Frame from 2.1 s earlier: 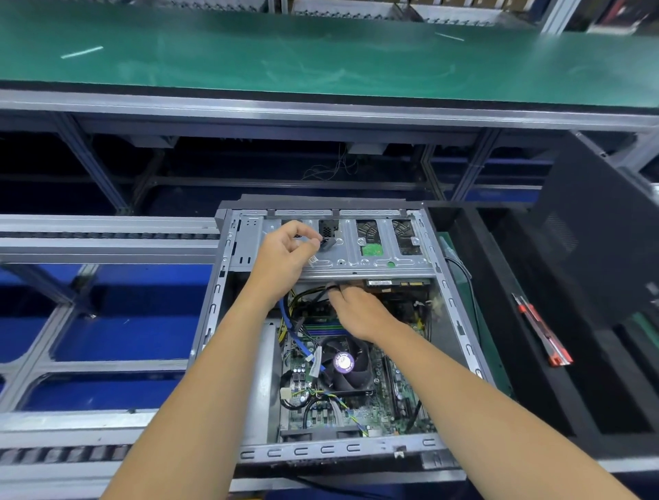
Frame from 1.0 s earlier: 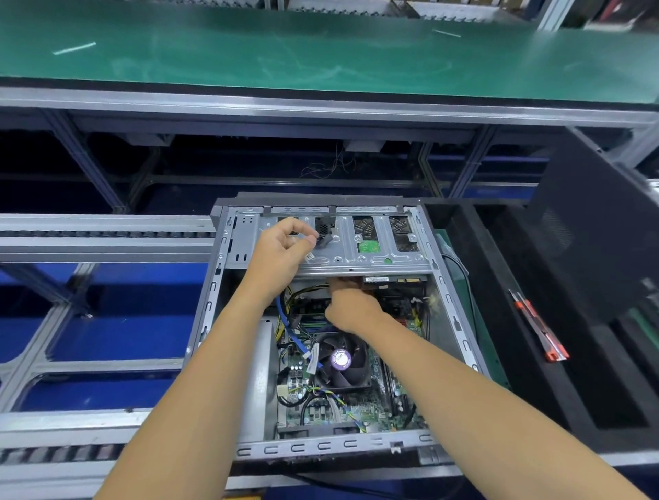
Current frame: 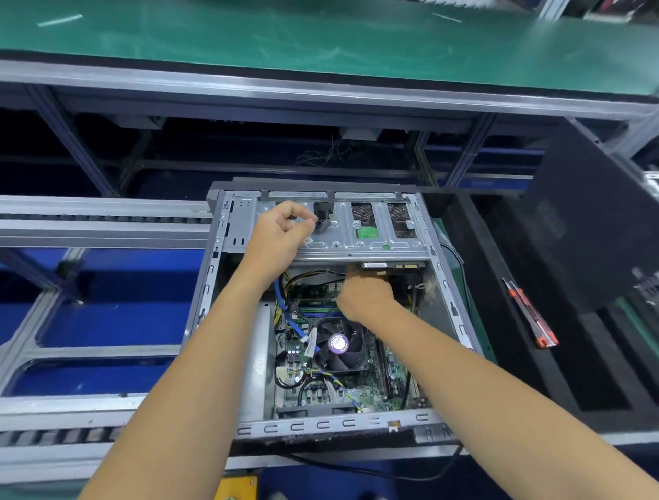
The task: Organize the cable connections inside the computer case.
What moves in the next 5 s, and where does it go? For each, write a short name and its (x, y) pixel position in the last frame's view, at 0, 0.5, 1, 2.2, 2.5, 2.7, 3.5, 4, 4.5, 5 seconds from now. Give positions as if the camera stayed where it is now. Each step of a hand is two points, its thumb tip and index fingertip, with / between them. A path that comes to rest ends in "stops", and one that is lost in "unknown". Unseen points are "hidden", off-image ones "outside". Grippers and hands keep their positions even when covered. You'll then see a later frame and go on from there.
black cable with orange connector: (408, 383) (408, 383) (421, 326) (411, 298) (428, 299) (420, 298) hidden hidden (425, 331) (432, 342)
left hand: (311, 219)/(315, 220) (311, 219)/(316, 221) (311, 221)/(315, 221) (310, 220)/(315, 222) (311, 221)/(315, 223) (312, 221)/(317, 222) (383, 314)/(385, 317) (390, 354)/(402, 341) (412, 357)/(405, 345) (426, 385)/(424, 379)
right hand: (350, 293)/(355, 260) (370, 336)/(366, 317) (394, 388)/(405, 376) (331, 291)/(328, 297) (369, 308)/(369, 303) (402, 323)/(403, 328) (427, 375)/(419, 355) (402, 335)/(397, 332) (420, 319)/(434, 313) (408, 301)/(409, 303)

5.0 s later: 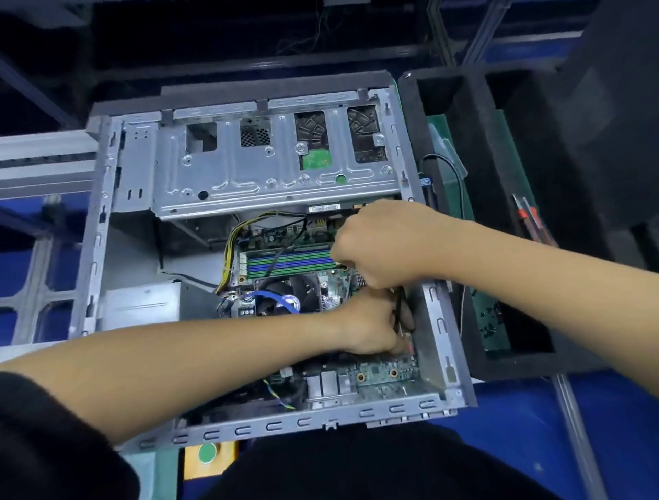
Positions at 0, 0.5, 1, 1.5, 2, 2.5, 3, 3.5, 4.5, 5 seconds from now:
blue SATA data cable: (276, 298) (276, 298) (276, 298) (276, 298) (276, 298) (276, 298) (276, 298) (340, 335) (335, 210) (341, 227)
black cable with orange connector: (398, 304) (400, 302) (406, 304) (413, 300) (414, 300) (409, 295) (411, 310) stops
left hand: (397, 342)/(394, 337) (414, 345)/(409, 337) (413, 347)/(383, 345) (412, 347)/(384, 342) (411, 349)/(388, 342) (412, 350)/(391, 340) (325, 267)/(313, 270) (342, 327)/(329, 320) (337, 200)/(345, 204) (346, 193)/(355, 191)
right hand: (372, 250)/(371, 255) (372, 243)/(368, 248) (371, 241)/(367, 246) (370, 241)/(370, 248) (369, 241)/(367, 246) (366, 240)/(367, 245) (364, 217)/(366, 231) (381, 185)/(369, 202) (325, 160)/(325, 140) (354, 185)/(340, 150)

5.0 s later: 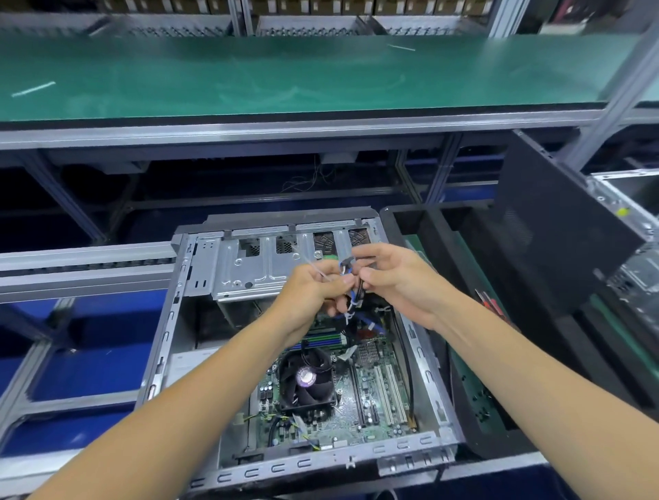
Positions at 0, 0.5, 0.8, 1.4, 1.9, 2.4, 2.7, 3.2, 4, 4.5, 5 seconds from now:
blue SATA data cable: (353, 297) (355, 313) (361, 312) (362, 306) (367, 314) (360, 304) (358, 300) (357, 301) (361, 298) (355, 297) (353, 297)
left hand: (353, 279)/(359, 278) (352, 289)/(355, 298) (362, 299)/(359, 294) (380, 311)/(367, 308) (388, 312)/(387, 327) (382, 300)/(379, 312) (380, 296)/(372, 313) (379, 300)/(372, 311) (381, 298)/(374, 310) (374, 292)/(378, 303) (370, 290)/(375, 306)
right hand: (359, 274)/(348, 253) (361, 301)/(363, 277) (357, 298)/(374, 283) (384, 291)/(375, 284) (393, 268)/(385, 267) (370, 252)/(362, 252) (377, 245)/(372, 247) stops

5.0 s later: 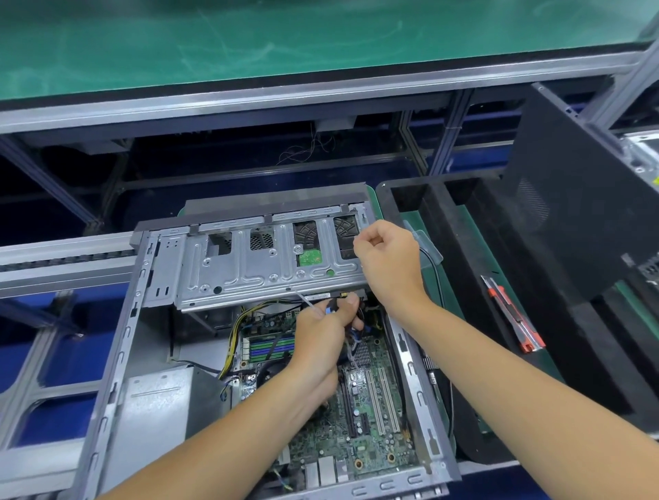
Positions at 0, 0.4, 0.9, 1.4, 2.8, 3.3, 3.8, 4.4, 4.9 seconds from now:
blue SATA data cable: (329, 312) (328, 316) (331, 313) (330, 313) (350, 317) (347, 316) (352, 321) stops
left hand: (356, 292)/(360, 315) (354, 300)/(357, 314) (357, 297)/(359, 316) (355, 296)/(360, 314) (348, 314)/(358, 314) (340, 297)/(352, 311) (340, 308)/(350, 313) (342, 302)/(350, 307) (339, 297)/(350, 310)
right hand: (361, 241)/(354, 245) (361, 240)/(355, 245) (361, 240)/(355, 244) (362, 240)/(355, 244) (362, 298)/(337, 276) (359, 301)/(341, 279) (364, 300)/(343, 279) (365, 298)/(345, 282) (347, 293)/(338, 275)

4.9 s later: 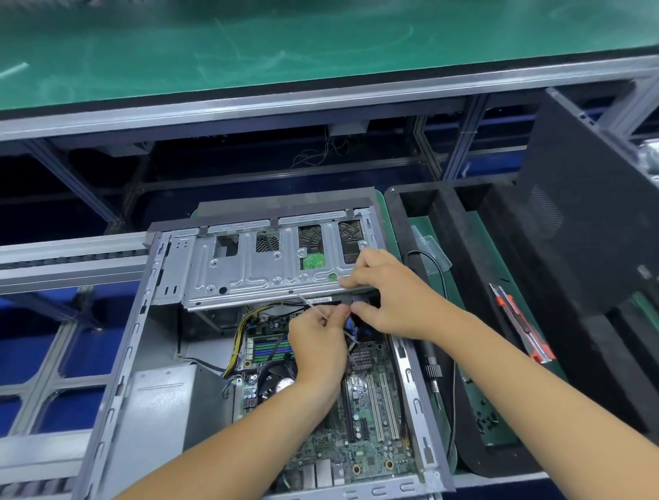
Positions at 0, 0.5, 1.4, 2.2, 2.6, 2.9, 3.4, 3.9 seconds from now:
blue SATA data cable: (350, 325) (331, 355) (301, 343) (306, 341) (303, 337) (309, 337) stops
left hand: (341, 301)/(351, 314) (322, 375)/(326, 343) (256, 336)/(274, 322) (307, 319)/(292, 333) (296, 333)/(305, 333) (308, 319)/(306, 324) (283, 307)/(285, 319) (320, 325)/(304, 312)
right hand: (348, 297)/(339, 280) (315, 258)/(303, 267) (343, 261)/(339, 275) (348, 255)/(343, 267) (350, 253)/(347, 267) (346, 255)/(347, 268) (345, 254)/(342, 270) (343, 255)/(341, 269)

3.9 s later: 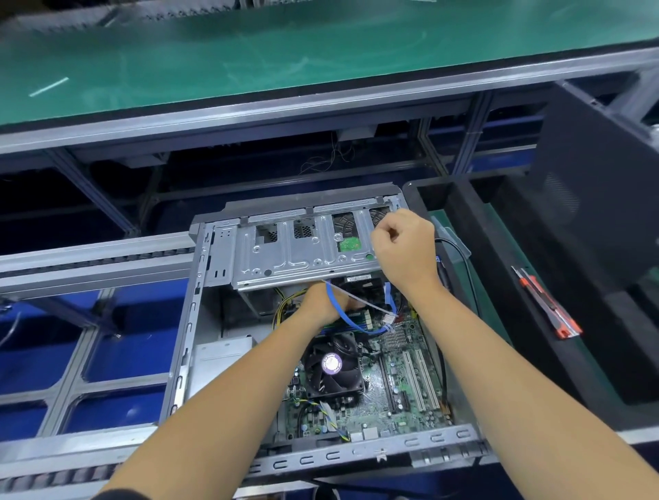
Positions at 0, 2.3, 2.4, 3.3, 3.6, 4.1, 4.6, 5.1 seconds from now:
blue SATA data cable: (347, 318) (367, 324) (367, 324) (369, 324) (362, 317) stops
black power cable: hidden hidden hidden hidden (362, 342) (350, 321) (339, 312) (333, 319)
left hand: (357, 304)/(342, 292) (369, 316)/(370, 321) (380, 312)/(385, 315) (362, 316)/(362, 323) (367, 372)/(371, 347) (355, 315)/(366, 318) (341, 309)/(336, 315) (336, 322)/(331, 331)

